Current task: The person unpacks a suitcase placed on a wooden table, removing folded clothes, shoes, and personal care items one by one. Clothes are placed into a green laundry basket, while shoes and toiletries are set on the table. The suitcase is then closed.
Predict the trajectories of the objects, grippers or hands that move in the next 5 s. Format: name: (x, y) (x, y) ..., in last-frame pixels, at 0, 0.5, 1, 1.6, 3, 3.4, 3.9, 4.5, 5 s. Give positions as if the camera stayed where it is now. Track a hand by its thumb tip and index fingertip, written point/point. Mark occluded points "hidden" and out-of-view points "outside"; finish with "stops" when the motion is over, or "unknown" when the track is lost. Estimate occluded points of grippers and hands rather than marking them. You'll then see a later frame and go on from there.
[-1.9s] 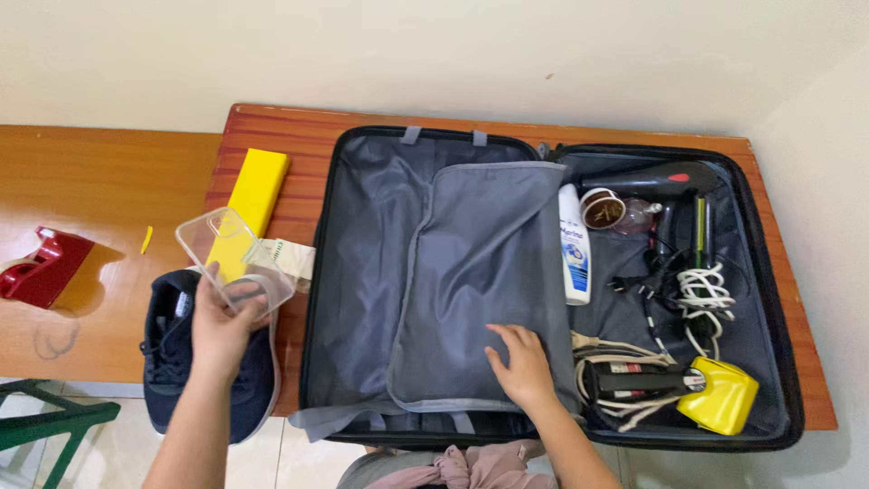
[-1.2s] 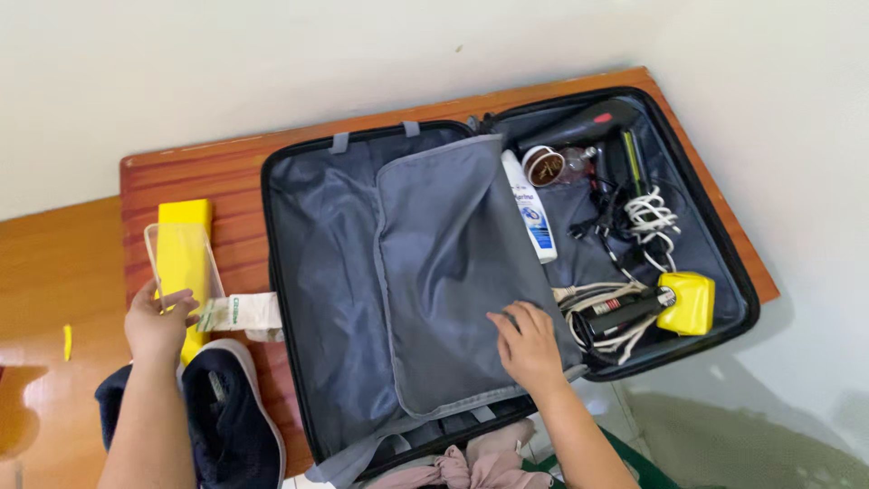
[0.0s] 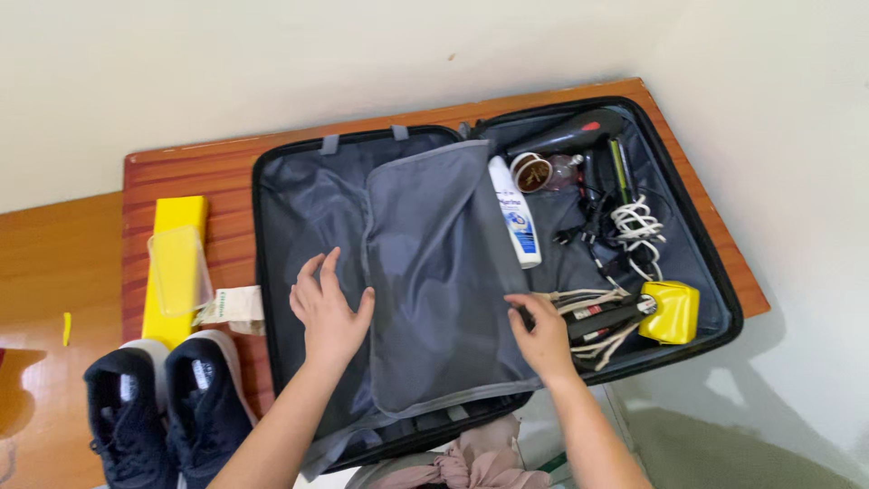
black clothes iron with cord: (600, 319) (600, 319) (593, 319) (626, 264) (185, 272) (147, 243) (194, 244) (219, 244) (215, 258)
left hand: (370, 292)/(331, 249) (447, 280)/(421, 238) (494, 280)/(473, 237) (558, 333)/(522, 242) (161, 286)/(192, 263) (145, 244)/(126, 216) (222, 250)/(149, 237) (245, 255)/(173, 241) (300, 252)/(224, 216)
right hand: (513, 314)/(511, 300) (600, 297)/(607, 300) (597, 332)/(589, 311) (660, 270)/(656, 247) (350, 336)/(347, 329) (275, 293)/(266, 280) (254, 274)/(240, 266) (261, 295)/(248, 267) (361, 291)/(352, 249)

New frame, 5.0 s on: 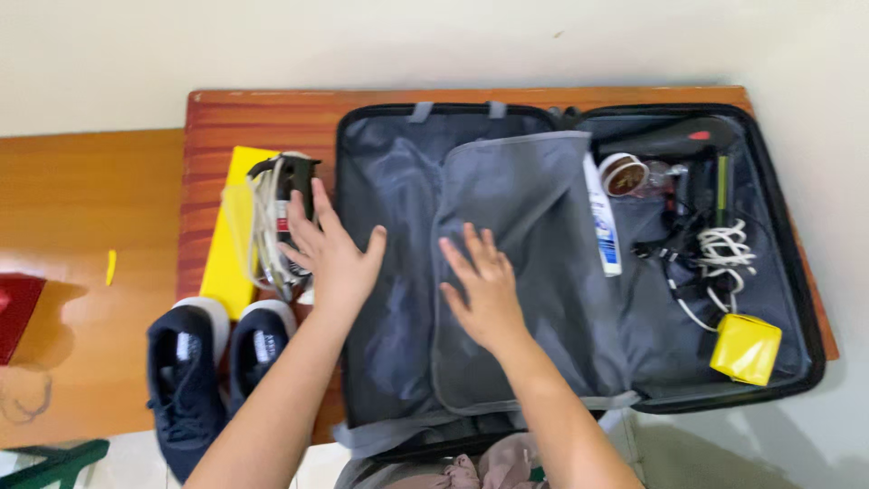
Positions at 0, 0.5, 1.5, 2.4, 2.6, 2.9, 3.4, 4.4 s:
small yellow box: (745, 349) (732, 334) (585, 282) (212, 235) (210, 235) (206, 243) (180, 310) (180, 310)
left hand: (383, 232)/(312, 182) (599, 280)/(576, 214) (593, 312)/(556, 253) (198, 241)/(201, 231) (196, 238)/(175, 232) (189, 254)/(183, 255) (419, 269)/(367, 222) (515, 331)/(492, 285)
right hand: (443, 285)/(443, 239) (709, 335)/(759, 314) (627, 298)/(623, 255) (435, 320)/(440, 277) (474, 299)/(487, 260) (546, 293)/(565, 257) (543, 344)/(556, 291) (689, 282)/(742, 260)

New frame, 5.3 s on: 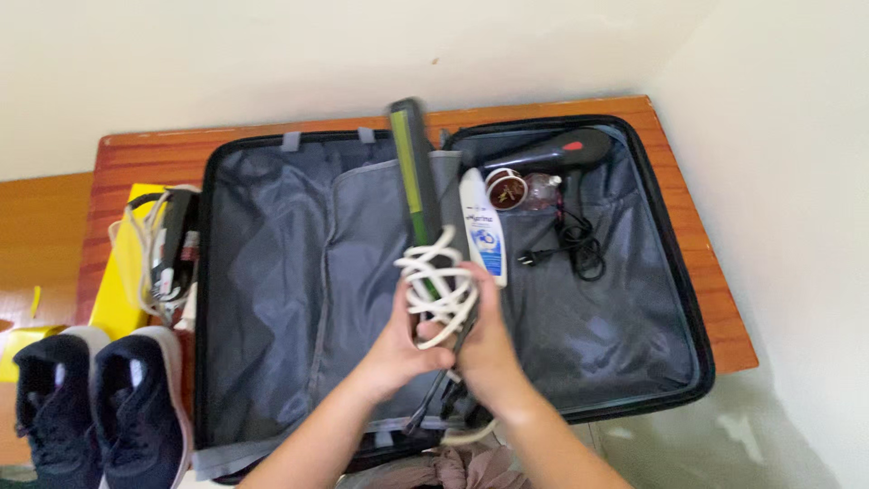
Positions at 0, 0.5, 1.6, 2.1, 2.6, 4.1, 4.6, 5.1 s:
hair straightener wrapped in white cord: (430, 251) (183, 290) outside (98, 256) (64, 263) (65, 252) stops
white Marina lotion bottle: (482, 228) (482, 228) (482, 228) (482, 228) (482, 228) (494, 227) (375, 196) (119, 260)
left hand: (444, 347)/(418, 271) (239, 383)/(219, 303) (49, 266)/(9, 248) (143, 291)/(66, 257) (104, 282)/(50, 254) (334, 363)/(321, 311) (330, 312)/(320, 269) (173, 323)/(145, 299)
right hand: (425, 326)/(459, 265) (234, 390)/(221, 289) (212, 349)/(201, 286) (225, 344)/(221, 287) (262, 341)/(265, 289) (497, 257)/(494, 254) (395, 294)/(414, 266) (294, 338)/(297, 294)

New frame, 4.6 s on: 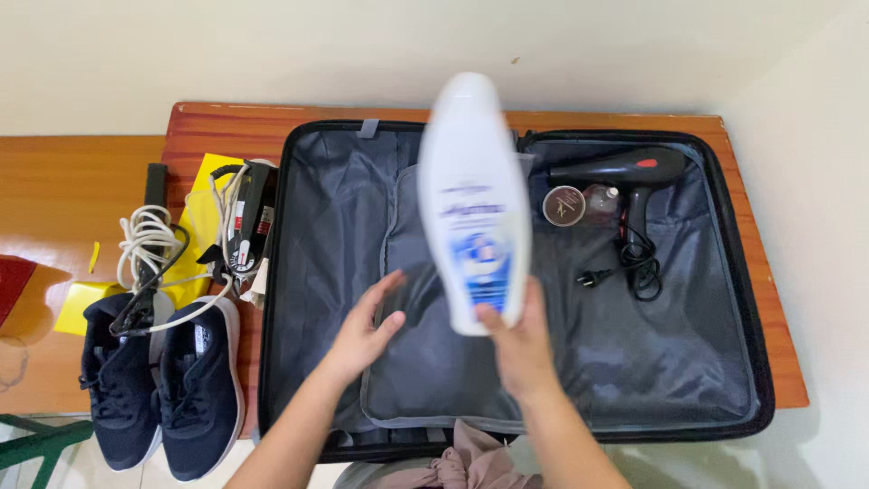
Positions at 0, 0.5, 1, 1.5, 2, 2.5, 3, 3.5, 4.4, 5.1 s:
white Marina lotion bottle: (474, 206) (206, 239) (141, 209) (182, 197) (196, 205) stops
round jar with brown lid: (563, 205) (563, 205) (563, 205) (563, 205) (563, 205) (563, 205) (563, 205) (576, 203) (561, 257) (289, 301)
left hand: (408, 315)/(397, 270) (259, 307)/(231, 279) (160, 246)/(139, 237) (220, 248)/(168, 218) (318, 296)/(264, 243) (364, 313)/(343, 269) (400, 314)/(381, 268) (404, 315)/(383, 266) (403, 320)/(372, 271) (285, 303)/(266, 274)
right hand: (484, 308)/(500, 281) (370, 336)/(375, 293) (388, 336)/(397, 303) (410, 344)/(421, 312) (439, 318)/(455, 281) (560, 286)/(582, 257) (557, 248)/(577, 208) (546, 240)/(568, 204) (549, 248)/(558, 241) (438, 332)/(446, 286)

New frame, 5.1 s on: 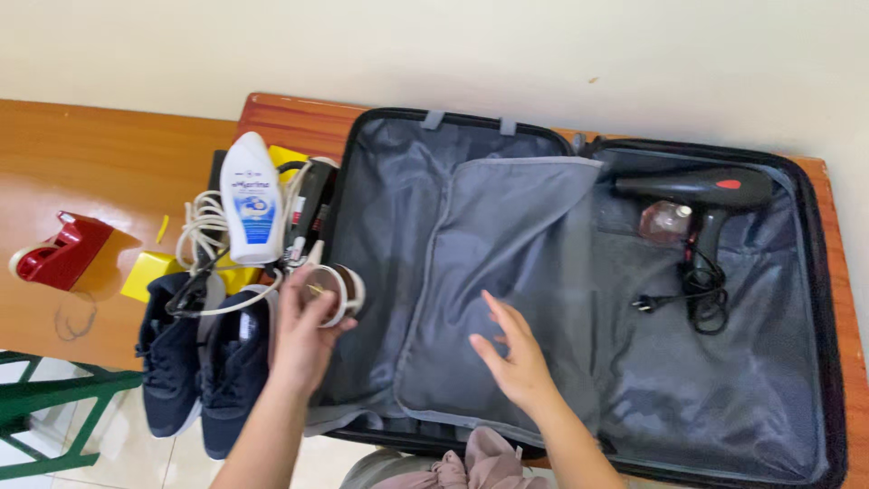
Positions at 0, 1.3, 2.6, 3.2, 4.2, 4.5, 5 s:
round jar with brown lid: (330, 295) (265, 206) stops
black hair dryer: (713, 189) (713, 189) (728, 210) (686, 146) (154, 207) (151, 211) (142, 218)
left hand: (327, 296)/(311, 268) (421, 318)/(399, 267) (460, 328)/(419, 284) (456, 341)/(406, 279) (232, 307)/(200, 266) (244, 283)/(190, 252) (253, 292)/(185, 258)
right hand: (473, 340)/(485, 294) (573, 340)/(597, 310) (688, 283)/(685, 285) (603, 314)/(620, 283) (294, 372)/(311, 316) (327, 363)/(340, 315) (365, 352)/(377, 310)

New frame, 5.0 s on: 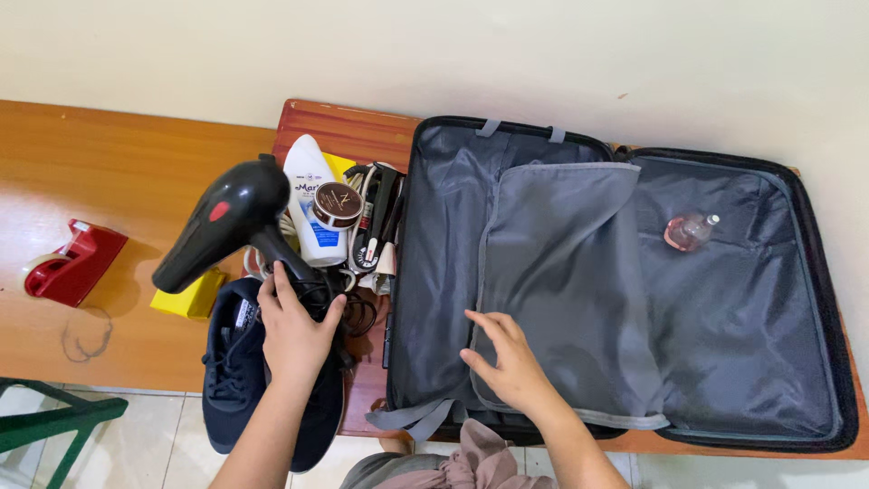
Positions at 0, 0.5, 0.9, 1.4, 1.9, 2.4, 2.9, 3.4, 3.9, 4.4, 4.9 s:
black hair dryer: (231, 220) (206, 237) (211, 240) (223, 238) stops
pink glass perfume bottle: (688, 232) (688, 232) (688, 232) (688, 232) (688, 232) (702, 247) (685, 277) (489, 342) (177, 365) (186, 373) (183, 368)
left hand: (342, 298)/(273, 262) (342, 302)/(295, 273) (379, 298)/(312, 274) (411, 298)/(346, 276) (472, 319)/(422, 288) (458, 337)/(405, 313) (477, 334)/(422, 306) (514, 380)/(480, 307) (188, 365)/(167, 347) (206, 368)/(166, 366) (203, 366)/(165, 362)
right hand: (464, 356)/(469, 314) (520, 348)/(522, 310) (575, 319)/(585, 284) (668, 299)/(685, 272) (678, 266)/(725, 228) (694, 261)/(718, 227) (683, 274)/(711, 261) (492, 355)/(496, 309) (375, 351)/(374, 312) (323, 357)/(299, 321) (329, 355)/(295, 329)

